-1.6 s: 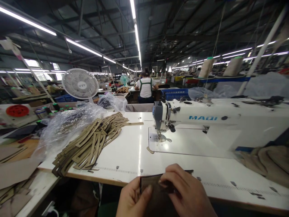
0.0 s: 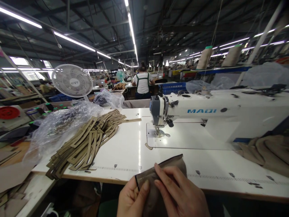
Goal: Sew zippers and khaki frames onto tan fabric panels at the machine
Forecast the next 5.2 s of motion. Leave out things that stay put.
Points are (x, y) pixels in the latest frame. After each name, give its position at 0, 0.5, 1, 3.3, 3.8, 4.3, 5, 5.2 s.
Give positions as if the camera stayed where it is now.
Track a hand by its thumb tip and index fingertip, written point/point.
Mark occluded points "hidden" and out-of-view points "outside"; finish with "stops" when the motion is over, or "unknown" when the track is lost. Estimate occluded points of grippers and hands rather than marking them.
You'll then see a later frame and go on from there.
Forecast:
tan fabric panel with khaki frame and zipper: (155, 192) (156, 192) (157, 190) (156, 192) (159, 185) (167, 183) (173, 183) (169, 185)
left hand: (150, 184)/(150, 171) (150, 185)/(150, 174) (151, 184)/(150, 174) (148, 181)/(149, 172) (136, 169)/(142, 170) (140, 174)/(140, 159) (143, 176)/(148, 171) (139, 174)/(145, 173)
right hand: (160, 183)/(154, 165) (160, 184)/(153, 166) (159, 183)/(154, 166) (161, 214)/(170, 216) unknown

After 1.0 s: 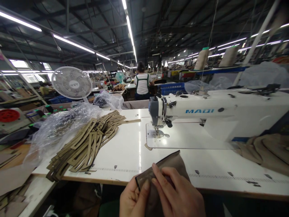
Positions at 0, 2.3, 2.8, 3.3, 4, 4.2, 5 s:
tan fabric panel with khaki frame and zipper: (156, 190) (155, 192) (158, 185) (166, 183) (172, 183) (169, 185) (159, 208)
dark thread snips: hidden hidden hidden hidden (206, 159) (206, 159) (165, 181)
left hand: (151, 184)/(150, 174) (147, 181)/(149, 173) (135, 169)/(142, 171) (139, 174)/(140, 160) (143, 176)/(148, 172) (139, 174)/(144, 174) (150, 184)/(152, 193)
right hand: (159, 183)/(153, 166) (160, 213)/(169, 215) unknown

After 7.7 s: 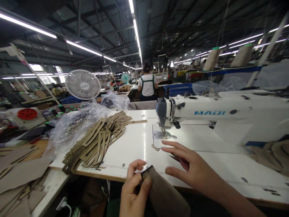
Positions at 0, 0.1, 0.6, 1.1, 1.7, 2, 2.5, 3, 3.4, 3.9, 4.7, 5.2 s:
tan fabric panel with khaki frame and zipper: (163, 197) (163, 197) (156, 198) (165, 190) (160, 193) (165, 197) (160, 188) (161, 189) (162, 184) (164, 193) (160, 195) (160, 196)
dark thread snips: (180, 161) (173, 161) (166, 166) (179, 164) (171, 172) (170, 171) hidden hidden hidden hidden hidden hidden
left hand: (152, 176)/(154, 182) (151, 176)/(154, 183) (150, 177)/(155, 174) (143, 172)/(144, 181) (153, 179)/(154, 173) (152, 173)/(157, 175) (154, 174)/(158, 171) (154, 176)/(157, 173) (153, 176)/(158, 174) (157, 183)/(160, 177) (153, 182)/(160, 185) (153, 183)/(160, 187)
right hand: (164, 171)/(160, 153) (164, 178)/(154, 153) (164, 197)/(151, 175) (168, 191)/(174, 179) (160, 170)/(161, 177) (163, 169)/(159, 165) (164, 180)/(159, 162) (163, 181)/(158, 163) (166, 177)/(159, 163) (160, 178)/(162, 182) (163, 190)/(158, 168) (162, 190)/(159, 169)

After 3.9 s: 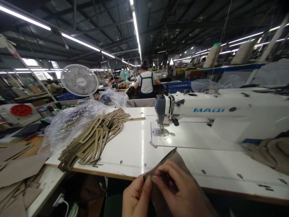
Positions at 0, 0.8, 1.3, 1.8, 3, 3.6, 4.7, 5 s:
tan fabric panel with khaki frame and zipper: (162, 190) (157, 192) (157, 193) (157, 190) (156, 189) (161, 190) (167, 196) (158, 196)
dark thread snips: hidden hidden hidden hidden hidden hidden (182, 173) (173, 183)
left hand: (154, 180)/(157, 174) (150, 179)/(157, 182) (150, 180)/(157, 183) (151, 179)/(157, 183) (149, 178)/(156, 179) (153, 179)/(161, 180) (153, 184)/(156, 169) (157, 180)/(154, 173)
right hand: (157, 175)/(159, 179) (160, 187)/(156, 165) (159, 187)/(156, 166) (160, 183)/(156, 162) (159, 184)/(154, 168) (160, 183)/(160, 176) (165, 169)/(164, 171) (160, 178)/(160, 169)

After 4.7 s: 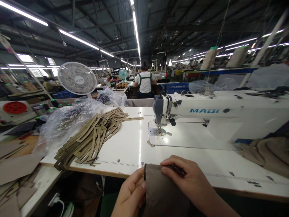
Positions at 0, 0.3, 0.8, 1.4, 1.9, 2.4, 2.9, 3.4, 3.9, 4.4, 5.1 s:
tan fabric panel with khaki frame and zipper: (163, 193) (154, 193) (157, 172) (169, 197) (171, 202) (166, 195) (154, 181) (160, 175) (161, 172) (159, 182) (152, 186)
dark thread snips: (178, 171) (169, 180) (167, 175) (172, 162) (171, 164) (169, 163) hidden hidden hidden hidden hidden
left hand: (150, 181)/(153, 167) (153, 178)/(151, 171) (151, 170)/(157, 167) (155, 167)/(149, 177) (158, 172)/(151, 181) (152, 169)/(146, 180) (150, 158)/(142, 175) (149, 163)/(146, 173) (153, 164)/(151, 173) (147, 168)/(148, 182) (145, 175)/(147, 175)
right hand: (162, 167)/(160, 169) (157, 175)/(157, 167) (166, 176)/(159, 174) (162, 184)/(168, 178) (161, 185)/(171, 176) (158, 180)/(167, 177) (158, 166)/(153, 149) (156, 165)/(156, 154) (156, 162)/(152, 156) (154, 168)/(149, 155) (154, 166)/(151, 172)

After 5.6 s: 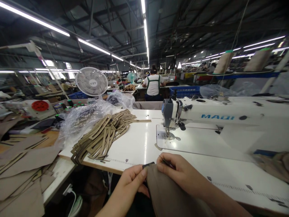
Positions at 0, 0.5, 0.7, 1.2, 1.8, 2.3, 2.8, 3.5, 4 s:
tan fabric panel with khaki frame and zipper: (163, 194) (177, 197) (178, 200) (177, 196) (169, 190) (148, 173) (153, 193) (161, 199) (168, 196)
dark thread snips: (169, 163) (167, 160) (166, 162) (166, 159) (164, 159) hidden hidden hidden (185, 171)
left hand: (150, 167)/(158, 177) (157, 169)/(155, 175) (154, 167)/(155, 171) (154, 166)/(159, 167) (152, 169)/(157, 166) (136, 178)/(142, 179) (145, 196)/(149, 202) (148, 203)/(146, 183) (160, 182)/(159, 185)
right hand: (157, 164)/(161, 171) (156, 167)/(161, 167) (157, 166)/(157, 169) (158, 163)/(156, 167) (155, 162)/(157, 166) (164, 177)/(159, 178) (166, 196)/(156, 197) (171, 190)/(164, 193) (187, 177)/(178, 154)

